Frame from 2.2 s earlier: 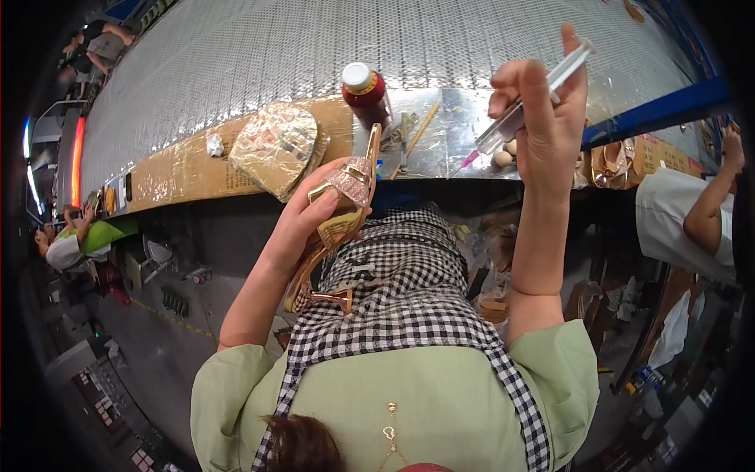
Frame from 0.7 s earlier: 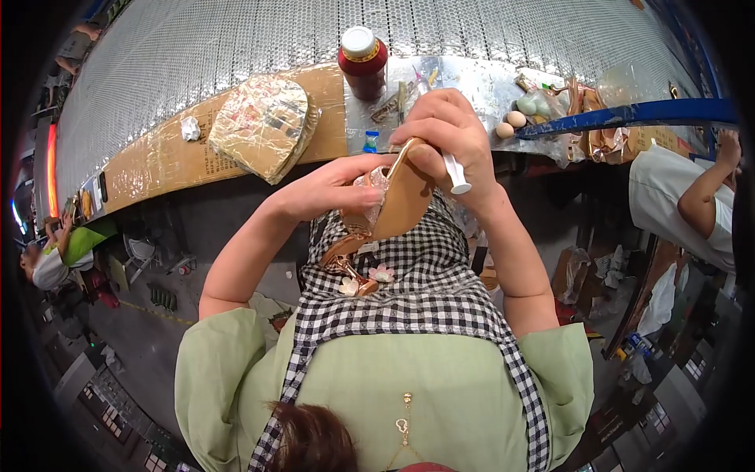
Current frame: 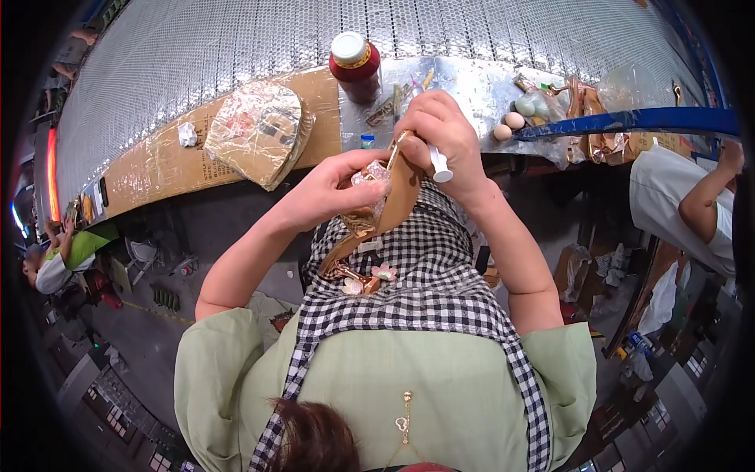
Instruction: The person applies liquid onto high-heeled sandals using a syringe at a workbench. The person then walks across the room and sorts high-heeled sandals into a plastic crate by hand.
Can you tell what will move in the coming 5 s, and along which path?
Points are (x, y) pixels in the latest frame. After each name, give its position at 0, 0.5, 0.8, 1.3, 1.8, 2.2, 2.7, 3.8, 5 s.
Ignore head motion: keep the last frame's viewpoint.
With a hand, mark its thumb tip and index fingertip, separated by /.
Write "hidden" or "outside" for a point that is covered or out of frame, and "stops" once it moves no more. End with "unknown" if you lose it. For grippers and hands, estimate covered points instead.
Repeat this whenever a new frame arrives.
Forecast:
rose-gold high-heeled sandal: (380, 208) (375, 205) (375, 207) (374, 212) (373, 217) (377, 212) (376, 213) (357, 213) (360, 223)
syringe with pink needle: (435, 153) (429, 151) (429, 153) (426, 159) (424, 162) (433, 160) (437, 159) (549, 118) (432, 119)
left hand: (387, 189)/(401, 166) (384, 175)/(393, 148) (368, 184)/(395, 162) (368, 192)/(386, 182) (372, 202)/(390, 182) (376, 194)/(395, 161) (371, 173)/(402, 157) (376, 176)/(390, 156) (378, 179)/(385, 162)
right hand: (393, 143)/(403, 134) (387, 139)/(400, 131) (386, 141)/(396, 132) (386, 147)/(394, 137) (380, 153)/(394, 143) (388, 147)/(401, 138) (393, 146)/(402, 135) (560, 106)/(583, 66) (414, 81)/(474, 25)

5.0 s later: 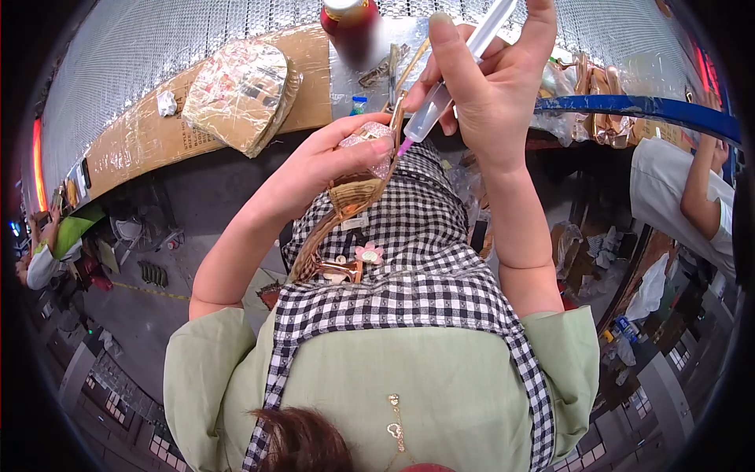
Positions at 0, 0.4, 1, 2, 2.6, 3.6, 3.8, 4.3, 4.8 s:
left hand: (381, 142)/(387, 123) (384, 146)/(389, 126) (386, 145)/(389, 126) (382, 148)/(385, 125) (389, 149)/(382, 126) (387, 158)/(383, 121) stops
right hand: (438, 25)/outside (447, 24)/outside (449, 22)/outside (435, 27)/outside (421, 30)/outside (454, 8)/outside (460, 8)/outside unknown

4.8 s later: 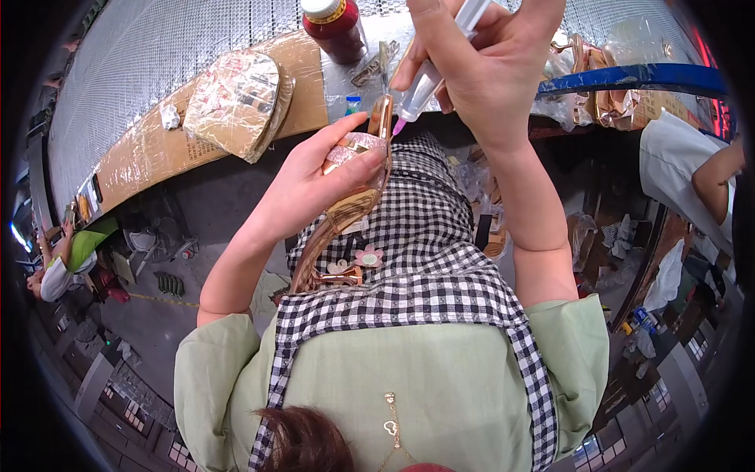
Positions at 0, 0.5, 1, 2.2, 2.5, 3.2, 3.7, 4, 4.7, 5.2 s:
rose-gold high-heeled sandal: (352, 199) (346, 198) (345, 196) (348, 191) (350, 190) (350, 187) (341, 180) (338, 180) (343, 179) (460, 13)
syringe with pink needle: (441, 59) (467, 63) (450, 62) (448, 50) (432, 50) (436, 37) (431, 45) (422, 45) (461, 16) (665, 213)
left hand: (375, 155)/(368, 121) (367, 149)/(361, 122) (368, 143)/(367, 121) (359, 136)/(373, 117) (369, 136)/(376, 113) (369, 128)/(379, 113) (357, 113)/(382, 115) (356, 115)/(379, 113) (365, 119)/(375, 109) outside
right hand: outside outside (425, 15)/outside outside outside outside outside (390, 6)/outside outside (684, 236)/(708, 210)

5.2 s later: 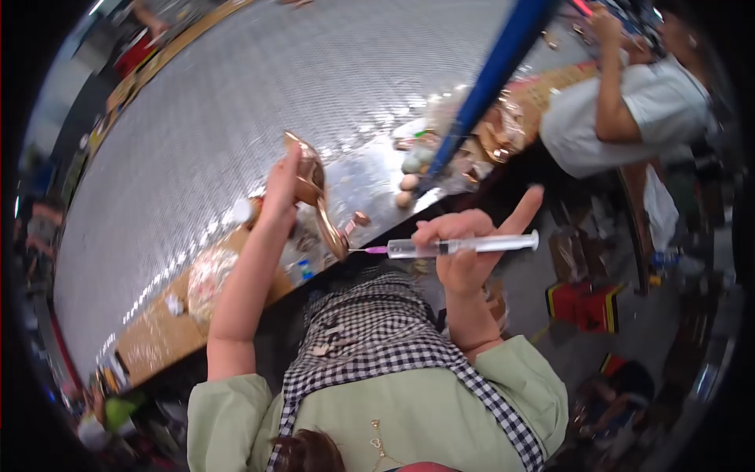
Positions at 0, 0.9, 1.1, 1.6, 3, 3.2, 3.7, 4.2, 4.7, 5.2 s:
rose-gold high-heeled sandal: (316, 192) (341, 111) stops
syringe with pink needle: (454, 247) (481, 156) (490, 166) (518, 194) (550, 335) (557, 347) (528, 288) (462, 250) (448, 230) (435, 221)
rose-gold high-heeled sandal: hidden (481, 137) (481, 137) (474, 135) (402, 319) (399, 307) (373, 359) (343, 335) (351, 316) (347, 306)
left hand: (297, 145)/(307, 159) (418, 113)/(440, 96) (442, 122)/(466, 118) (433, 126)/(447, 117) (359, 204)/(383, 201) (352, 208)/(389, 216) (361, 290)/(388, 291) (336, 311)/(346, 300) (346, 302)/(353, 297) (343, 298)/(353, 289)
right hand: (466, 252)/(532, 188) (477, 165)/(485, 161) (484, 173)/(491, 166) (508, 192)/(512, 186) (555, 325)/(574, 319) (571, 346)/(585, 334) (568, 277)/(611, 234) (468, 222)/(532, 173) (441, 202)/(500, 153) (421, 191)/(476, 142)

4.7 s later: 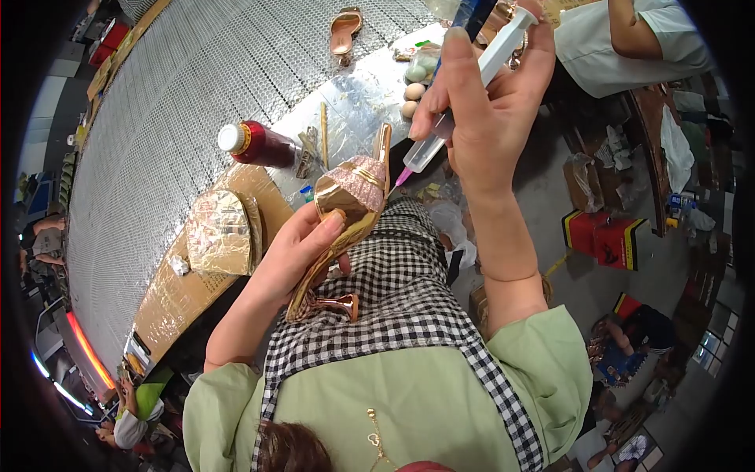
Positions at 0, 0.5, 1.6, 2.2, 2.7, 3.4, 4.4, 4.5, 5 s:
syringe with pink needle: (467, 92) (447, 85) (445, 104) (451, 95) (457, 105) (458, 105) (439, 86) (440, 80) (433, 77)
rose-gold high-heeled sandal: (342, 224) (337, 212) (347, 226) (350, 229) (357, 233) (359, 232) (348, 210) (345, 208) (343, 205)
left hand: (339, 212)/(352, 211) (335, 208)/(351, 200) (344, 223)/(352, 211) (346, 230)/(349, 207) (353, 233)/(354, 210) (355, 232)/(357, 213) (342, 209)/(354, 203) (340, 207)/(348, 201) (339, 205)/(345, 197)
right hand: (452, 47)/(520, 1) (422, 40)/outside (425, 50)/(477, 3) (434, 40)/(483, 1) (442, 47)/(489, 7) (444, 51)/(489, 7) (411, 51)/(467, 2) (411, 48)/outside (402, 42)/outside

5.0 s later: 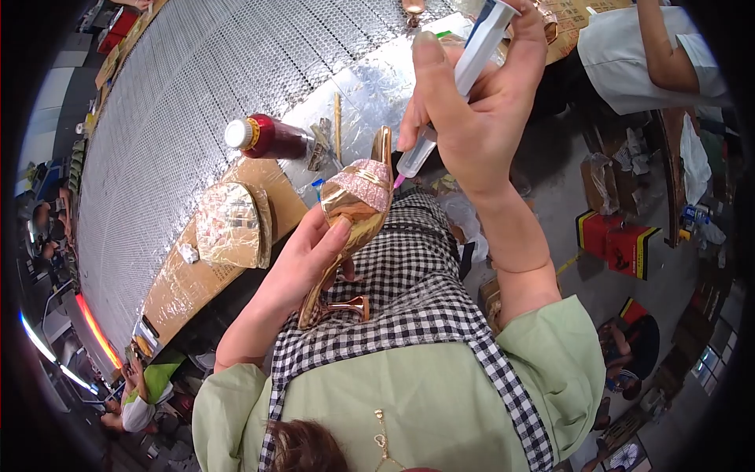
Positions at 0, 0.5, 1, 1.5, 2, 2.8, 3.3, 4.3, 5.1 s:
syringe with pink needle: (454, 91) (472, 98) (458, 110) (490, 140) (498, 132) (495, 230) (511, 176) (514, 102) (584, 114)
rose-gold high-heeled sandal: (350, 224) (353, 226) (359, 231) (361, 222) (367, 217) (361, 215) (370, 221) (387, 219) (328, 48)
left hand: (347, 218)/(355, 204) (351, 217)/(358, 207) (357, 224)/(362, 217) (361, 210)/(369, 208) (365, 206)/(373, 206) (358, 202)/(362, 200) (375, 213)/(370, 204) (388, 219)/(382, 193) (343, 45)/(332, 48)
right hand: (420, 49)/outside (436, 52)/outside (420, 71)/(484, 8) (424, 125)/(508, 56) (446, 127)/(487, 97) (466, 242)/(462, 222) (540, 147)/(613, 114) (519, 47)/(568, 24) (585, 94)/(585, 86)

